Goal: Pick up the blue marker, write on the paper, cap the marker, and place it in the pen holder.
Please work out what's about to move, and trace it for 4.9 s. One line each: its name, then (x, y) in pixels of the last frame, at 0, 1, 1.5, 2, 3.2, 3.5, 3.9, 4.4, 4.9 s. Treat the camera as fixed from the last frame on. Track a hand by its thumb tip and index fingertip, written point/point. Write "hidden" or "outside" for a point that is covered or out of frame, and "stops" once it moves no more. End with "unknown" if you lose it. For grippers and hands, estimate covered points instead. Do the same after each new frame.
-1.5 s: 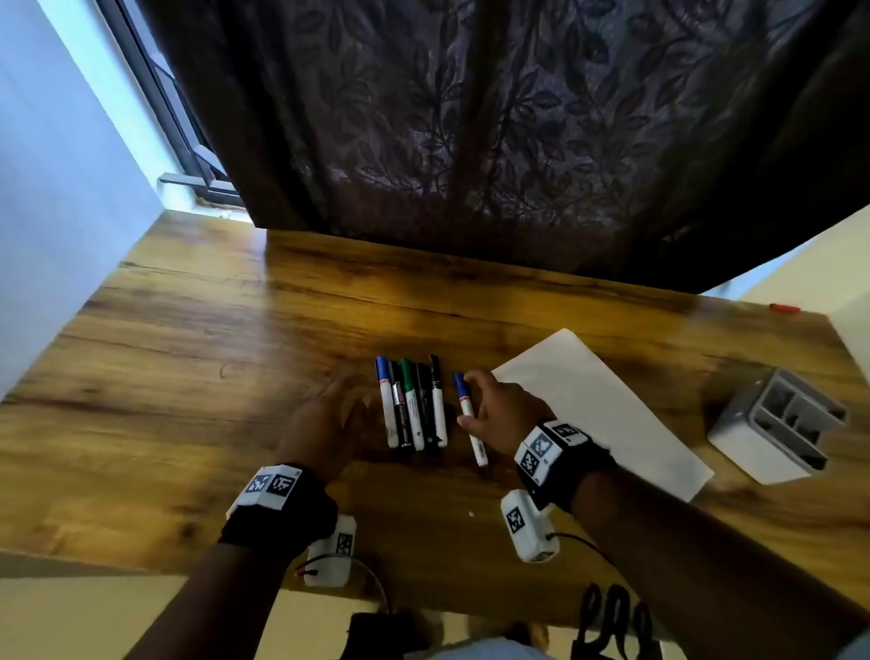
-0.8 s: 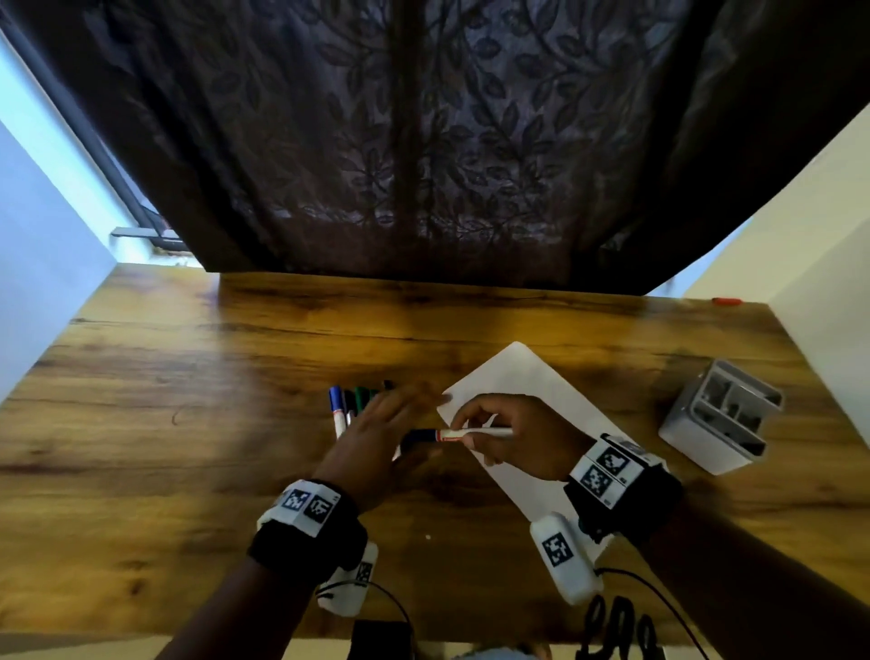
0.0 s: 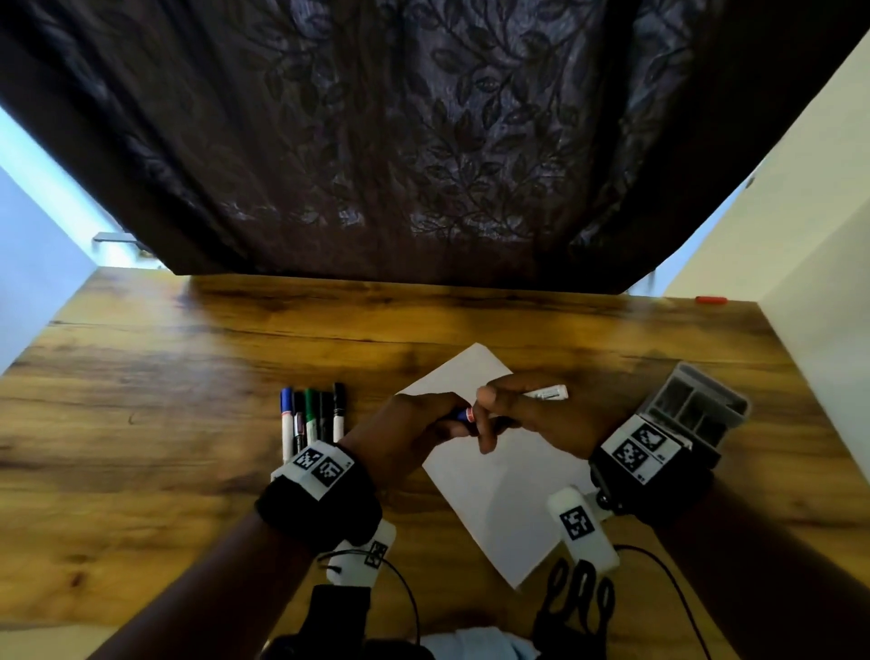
white marker with blue cap: (510, 406) (639, 339) (497, 399) (506, 401) (437, 405) (437, 408) (438, 405) stops
left hand: (463, 426)/(476, 418) (339, 398)/(364, 396) (392, 405)/(389, 395) (413, 422)/(409, 423) (393, 422)/(387, 414) (393, 418)/(391, 416) stops
right hand: (481, 385)/(479, 429) (625, 323)/(628, 353) (488, 388)/(465, 403) (493, 397)/(478, 400) (419, 410)/(424, 407) (418, 413)/(425, 410) (419, 409)/(426, 408) stops

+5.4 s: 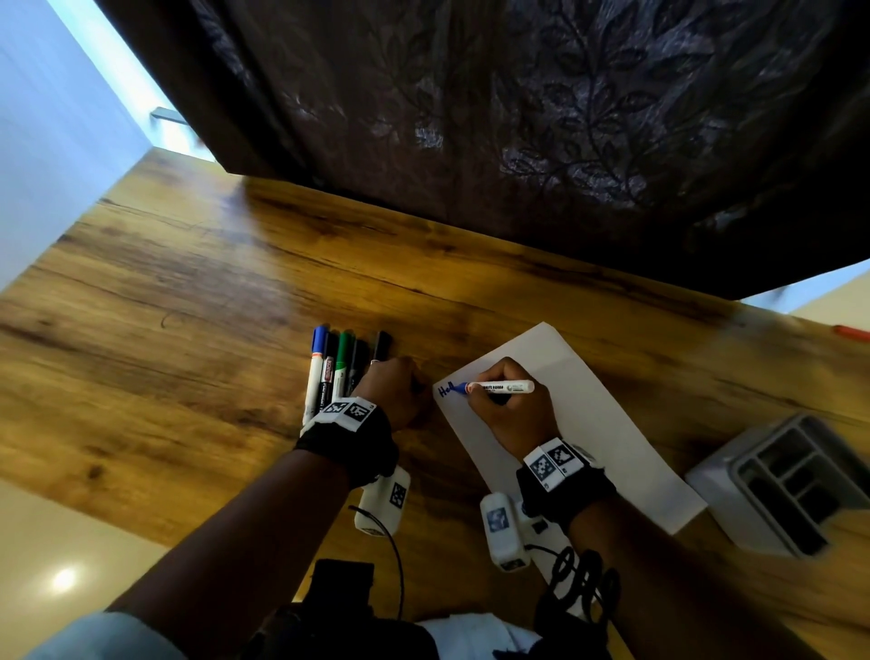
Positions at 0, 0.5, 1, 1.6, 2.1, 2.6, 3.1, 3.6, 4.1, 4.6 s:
white marker with blue cap: (492, 386) (496, 381) (523, 372) (514, 367) (476, 378) (514, 383) (556, 395) (620, 428) (836, 434) (797, 462)
left hand: (426, 386)/(421, 384) (426, 387)/(422, 383) (428, 383)/(413, 366) (412, 374)/(429, 366) (426, 399)/(440, 383) (455, 399)/(477, 391) (511, 408)/(524, 392) (638, 441)/(630, 422) (600, 437)/(600, 407) (624, 442)/(625, 418)
right hand: (468, 387)/(479, 385) (471, 382)/(480, 380) (500, 373)/(505, 368) (505, 365)/(494, 361) (471, 375)/(461, 376) (508, 375)/(499, 380) (583, 396)/(597, 359) (613, 455)/(617, 442) (830, 431)/(837, 425) (784, 468)/(796, 469)

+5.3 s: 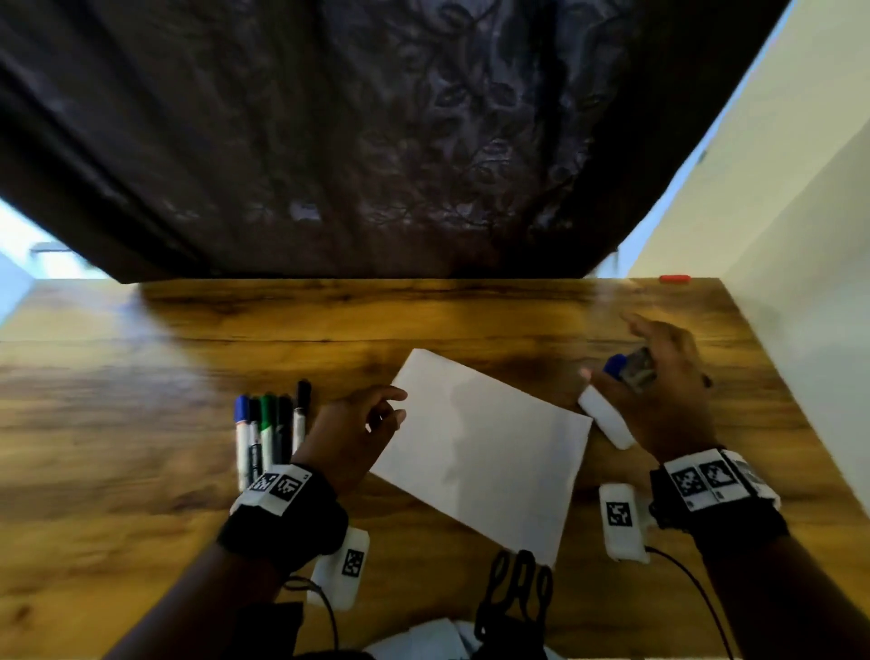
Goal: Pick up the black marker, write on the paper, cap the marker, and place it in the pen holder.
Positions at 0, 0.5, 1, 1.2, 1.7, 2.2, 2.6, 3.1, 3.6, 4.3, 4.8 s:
white marker with black cap: (300, 419) (300, 419) (292, 428) (289, 413) (356, 401) (426, 415) (440, 405) (486, 375) (383, 424) (392, 430) (393, 427)
left hand: (402, 411)/(406, 393) (236, 446)/(248, 425) (215, 444)/(224, 424) (229, 426)/(226, 386) (321, 418)/(333, 404) (380, 432)/(395, 427) (387, 425)/(409, 415) (327, 404)/(326, 406) (346, 455)/(334, 438) (340, 454)/(335, 439) (340, 451)/(332, 438)
right hand: (585, 374)/(622, 318) (311, 416)/(310, 407) (281, 427)/(295, 424) (273, 414)/(292, 416) (346, 402)/(344, 402) (395, 394)/(372, 422) (409, 385)/(415, 427) (458, 352)/(456, 366) (377, 436)/(367, 432) (377, 442)/(377, 439) (378, 439)/(377, 435)

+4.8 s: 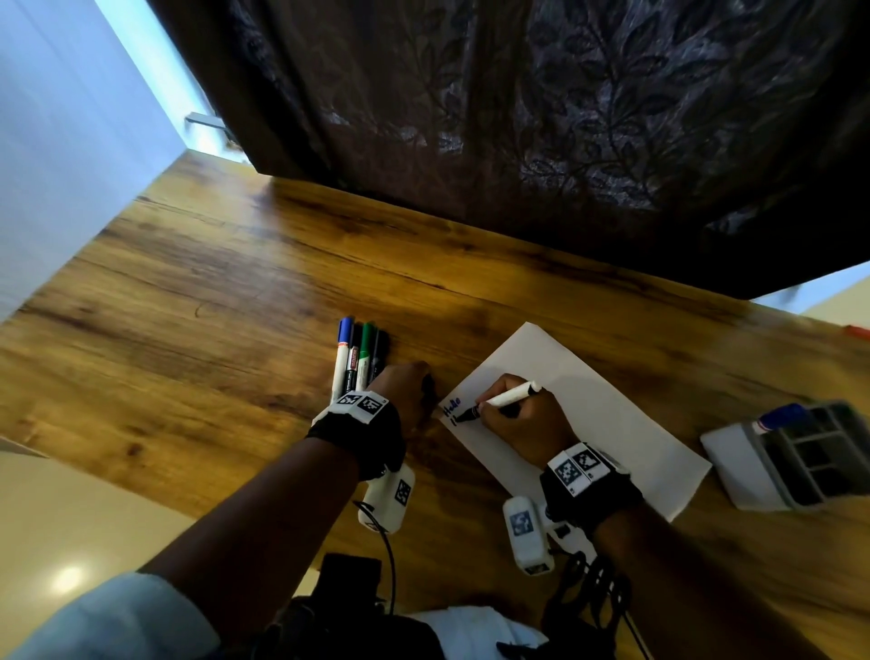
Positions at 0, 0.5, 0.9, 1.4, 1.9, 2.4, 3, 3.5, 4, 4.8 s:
white marker with black cap: (499, 401) (501, 399) (501, 396) (504, 395) (505, 394) (534, 376) (533, 363) (561, 383) (651, 401) (848, 431)
left hand: (435, 405)/(429, 388) (439, 412)/(429, 391) (438, 410)/(430, 389) (437, 410)/(432, 392) (438, 410)/(432, 392) (442, 387)/(429, 384) (465, 369)/(485, 369) (503, 385)/(526, 385) (610, 405)/(623, 409) (773, 433)/(774, 405)
right hand: (480, 408)/(482, 404) (482, 406)/(485, 400) (484, 402)/(489, 398) (487, 401)/(493, 398) (488, 399)/(493, 396) (520, 377)/(518, 374) (542, 359)/(532, 357) (566, 373)/(556, 381) (674, 394)/(694, 370) (839, 447)/(839, 438)

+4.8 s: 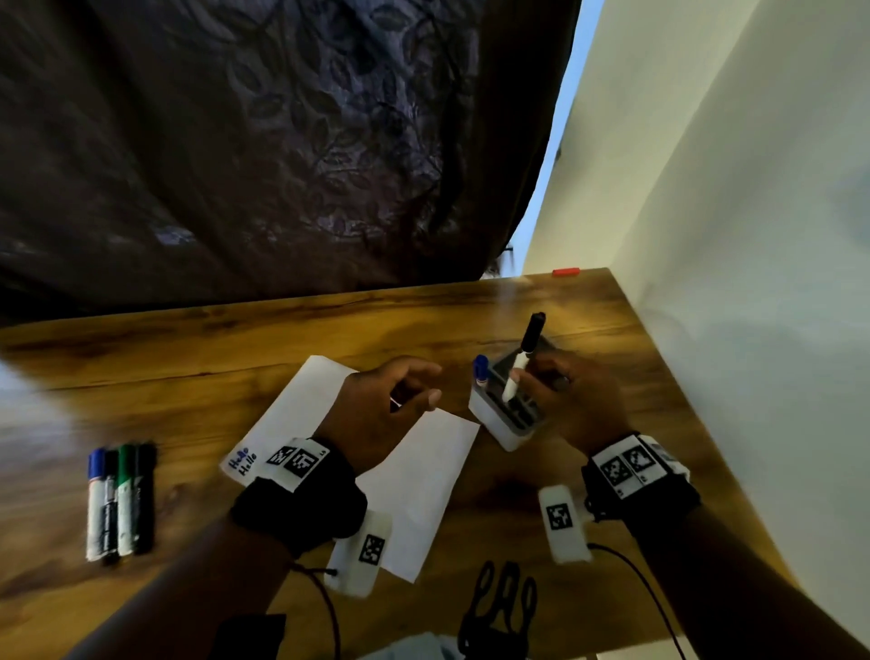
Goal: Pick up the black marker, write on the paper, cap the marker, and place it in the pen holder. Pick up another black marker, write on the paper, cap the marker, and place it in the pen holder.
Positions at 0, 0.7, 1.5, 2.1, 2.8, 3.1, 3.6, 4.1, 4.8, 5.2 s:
white marker with black cap: (522, 358) (497, 371) (490, 367) stops
all-black marker: (144, 498) (144, 498) (144, 498) (140, 488) (212, 460) (319, 392) (287, 439) (287, 454) (288, 456) (291, 448)
left hand: (439, 390)/(441, 366) (410, 404)/(413, 387) (76, 498)/(84, 481) (69, 545)/(95, 522) (169, 490)/(190, 474) (183, 451)/(207, 437) (236, 458)/(216, 444) (233, 464)/(222, 453) stops
right hand: (514, 374)/(519, 365) (495, 397)/(507, 378) (184, 474)/(184, 474) (127, 506)/(148, 502) (167, 440)/(174, 466) (278, 348)/(264, 396) (258, 451)/(259, 440) (264, 469)/(266, 459) (263, 470)/(268, 461) (269, 456)/(263, 448)

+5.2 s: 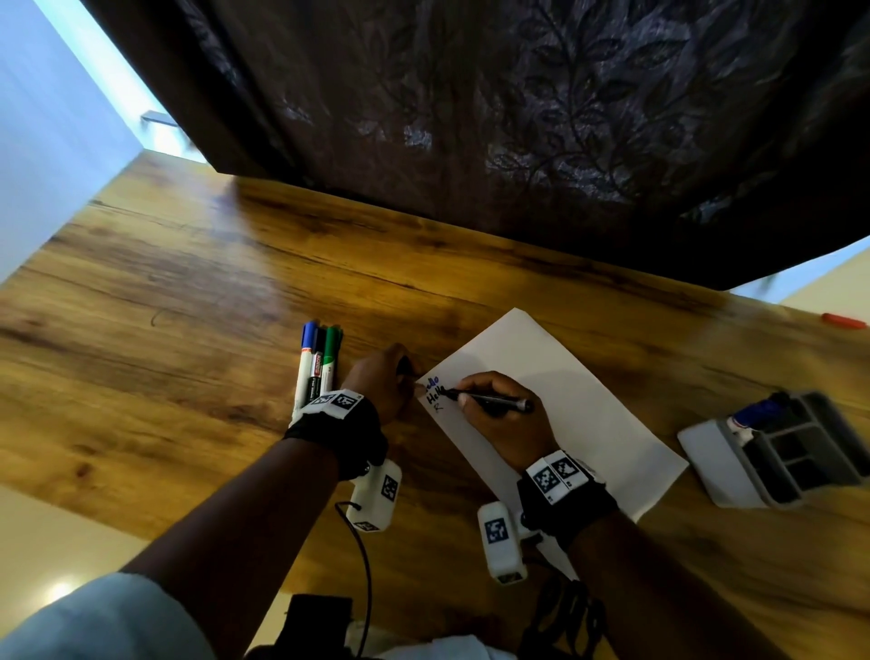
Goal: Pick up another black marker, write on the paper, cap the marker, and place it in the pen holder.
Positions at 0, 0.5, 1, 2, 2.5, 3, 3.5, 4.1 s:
all-black marker: (485, 399) (485, 408) (486, 407) (490, 407) (490, 403) (490, 403) (510, 382) (516, 363)
left hand: (420, 388)/(413, 371) (421, 388)/(413, 373) (421, 388)/(412, 372) (421, 388)/(412, 373) (420, 388)/(412, 374) (420, 387)/(412, 374) (420, 388)/(414, 375) (427, 378)/(440, 364)
right hand: (465, 398)/(462, 388) (459, 412)/(466, 401) (458, 410)/(467, 399) (466, 406)/(474, 398) (465, 403)/(475, 396) (467, 400)/(478, 396) (485, 377)/(495, 372) (513, 358)/(510, 359)

